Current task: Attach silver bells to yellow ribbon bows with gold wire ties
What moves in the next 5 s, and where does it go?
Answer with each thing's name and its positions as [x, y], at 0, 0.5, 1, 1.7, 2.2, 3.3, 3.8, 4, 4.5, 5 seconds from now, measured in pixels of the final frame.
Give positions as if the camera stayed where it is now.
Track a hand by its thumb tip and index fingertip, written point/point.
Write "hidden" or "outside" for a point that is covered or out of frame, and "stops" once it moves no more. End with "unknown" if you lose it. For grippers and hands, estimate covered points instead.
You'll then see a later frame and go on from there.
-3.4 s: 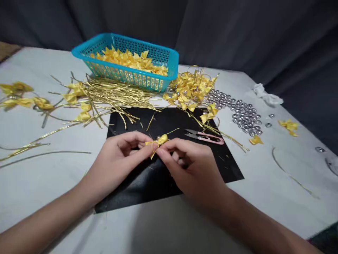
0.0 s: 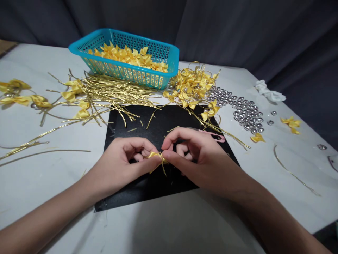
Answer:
left hand: [163, 160]/[157, 164] [160, 154]/[156, 158] [162, 161]/[156, 165] [163, 159]/[159, 163] [164, 159]/[160, 164] [164, 159]/[159, 161] [163, 160]/[159, 163] [162, 162]/[158, 162] [162, 161]/[159, 159] [162, 158]/[157, 157]
right hand: [163, 154]/[164, 154] [166, 173]/[169, 163] [157, 154]/[159, 153] [164, 138]/[168, 143] [159, 145]/[166, 145] [159, 148]/[160, 150] [153, 150]/[158, 151] [160, 150]/[158, 150] [160, 152]/[162, 152] [162, 146]/[163, 150]

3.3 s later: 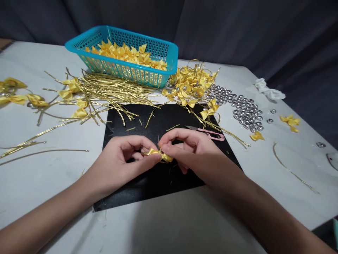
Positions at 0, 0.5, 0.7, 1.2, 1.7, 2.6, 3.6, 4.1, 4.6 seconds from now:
left hand: [163, 158]/[159, 160] [163, 159]/[158, 162] [162, 161]/[157, 162] [161, 160]/[158, 159] [162, 157]/[156, 157] stops
right hand: [158, 147]/[159, 149] [152, 150]/[157, 150] [159, 149]/[157, 149] [159, 151]/[161, 151] [162, 145]/[163, 149] [160, 147]/[162, 153] [164, 138]/[165, 142] [161, 149]/[165, 151] [162, 145]/[164, 151]

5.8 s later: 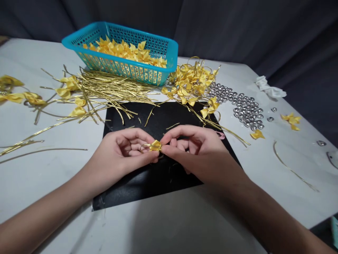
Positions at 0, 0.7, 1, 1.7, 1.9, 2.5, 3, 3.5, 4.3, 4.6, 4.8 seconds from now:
yellow ribbon bow with silver bell and gold wire tie: [156, 146] [155, 145] [157, 147] [159, 149] [159, 148] [159, 150] [159, 150] [161, 157] [150, 131] [150, 133] [148, 133]
left hand: [162, 156]/[155, 149] [161, 155]/[156, 152] [160, 154]/[155, 150] [162, 156]/[155, 150] [161, 155]/[155, 150] [162, 154]/[156, 152] [161, 154]/[154, 154] [163, 158]/[158, 159] [151, 130]/[148, 135] [155, 134]/[151, 139] [152, 132]/[150, 139]
right hand: [160, 152]/[162, 146] [156, 148]/[161, 147] [156, 147]/[159, 145] [169, 123]/[172, 130] [172, 119]/[177, 127] [183, 111]/[185, 117] [190, 109]/[188, 113] [184, 122]/[180, 123] [166, 141]/[160, 139] [169, 149]/[156, 142] [182, 125]/[155, 127]

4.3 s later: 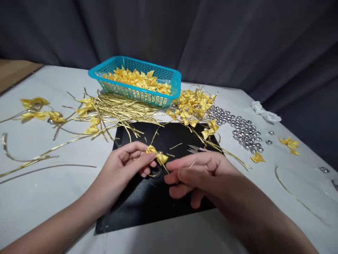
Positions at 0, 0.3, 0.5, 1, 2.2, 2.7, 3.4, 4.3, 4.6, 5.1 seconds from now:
yellow ribbon bow with silver bell and gold wire tie: [157, 155] [158, 159] [157, 158] [160, 164] [164, 171] [162, 167] [165, 162] [163, 163] [164, 164] [159, 160]
left hand: [158, 153]/[155, 157] [161, 157]/[157, 161] [158, 155]/[156, 161] [166, 166]/[164, 168] [169, 171]/[161, 175] [162, 163]/[154, 174] [164, 165]/[164, 170] [164, 165]/[163, 172] [165, 166]/[164, 174] [161, 160]/[159, 168]
right hand: [172, 168]/[168, 167] [176, 179]/[167, 173] [187, 157]/[165, 158] [166, 158]/[143, 163] [167, 156]/[165, 162] [172, 161]/[172, 161] [168, 168]/[166, 163] [163, 164]/[165, 171] [163, 169]/[163, 179] [163, 166]/[165, 160]

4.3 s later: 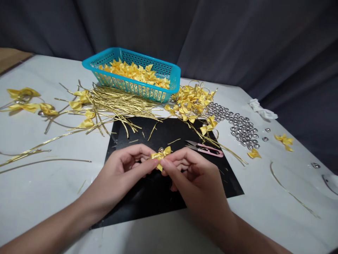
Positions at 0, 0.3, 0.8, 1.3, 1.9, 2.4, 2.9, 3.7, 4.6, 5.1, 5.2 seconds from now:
yellow ribbon bow with silver bell and gold wire tie: [161, 157] [162, 158] [157, 154] [159, 154] [159, 156] [158, 159] [156, 152] [159, 167] [158, 166] [161, 172] [161, 171]
left hand: [161, 159]/[161, 167] [163, 160]/[162, 168] [159, 154]/[157, 162] [162, 156]/[160, 164] [164, 164]/[157, 166] [165, 168]/[158, 169] [156, 150]/[157, 164] [166, 171]/[160, 181] [167, 169]/[159, 177] [167, 172]/[159, 186] [167, 172]/[159, 184]
right hand: [161, 158]/[163, 165] [160, 163]/[161, 173] [160, 160]/[163, 154] [152, 165]/[156, 175] [161, 158]/[162, 163] [159, 159]/[164, 164] [165, 164]/[158, 173] [164, 160]/[164, 168] [159, 167]/[167, 174] [168, 160]/[167, 169] [169, 159]/[168, 166]

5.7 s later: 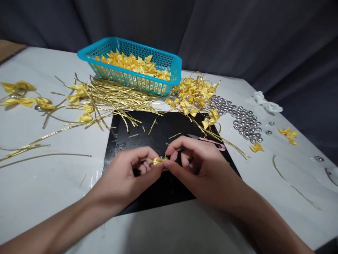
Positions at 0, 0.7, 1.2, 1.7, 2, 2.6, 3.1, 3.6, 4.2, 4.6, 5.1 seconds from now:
yellow ribbon bow with silver bell and gold wire tie: [160, 161] [159, 160] [160, 159] [158, 163] [158, 168] [162, 168] [159, 165] [163, 148] [159, 151] [158, 153] [162, 152]
left hand: [166, 165]/[158, 173] [167, 162]/[157, 173] [168, 160]/[160, 171] [164, 164]/[159, 175] [165, 172]/[158, 180] [169, 171]/[161, 181] [169, 169]/[159, 180] [165, 151]/[162, 162] [167, 159]/[157, 165] [168, 162]/[160, 168] [163, 156]/[159, 167]
right hand: [164, 162]/[167, 160] [168, 157]/[166, 162] [168, 157]/[168, 165] [165, 162]/[162, 171] [163, 163]/[158, 171] [165, 156]/[168, 168] [166, 162]/[168, 168] [173, 140]/[174, 148] [157, 159]/[164, 161] [157, 162]/[163, 162] [169, 154]/[171, 163]

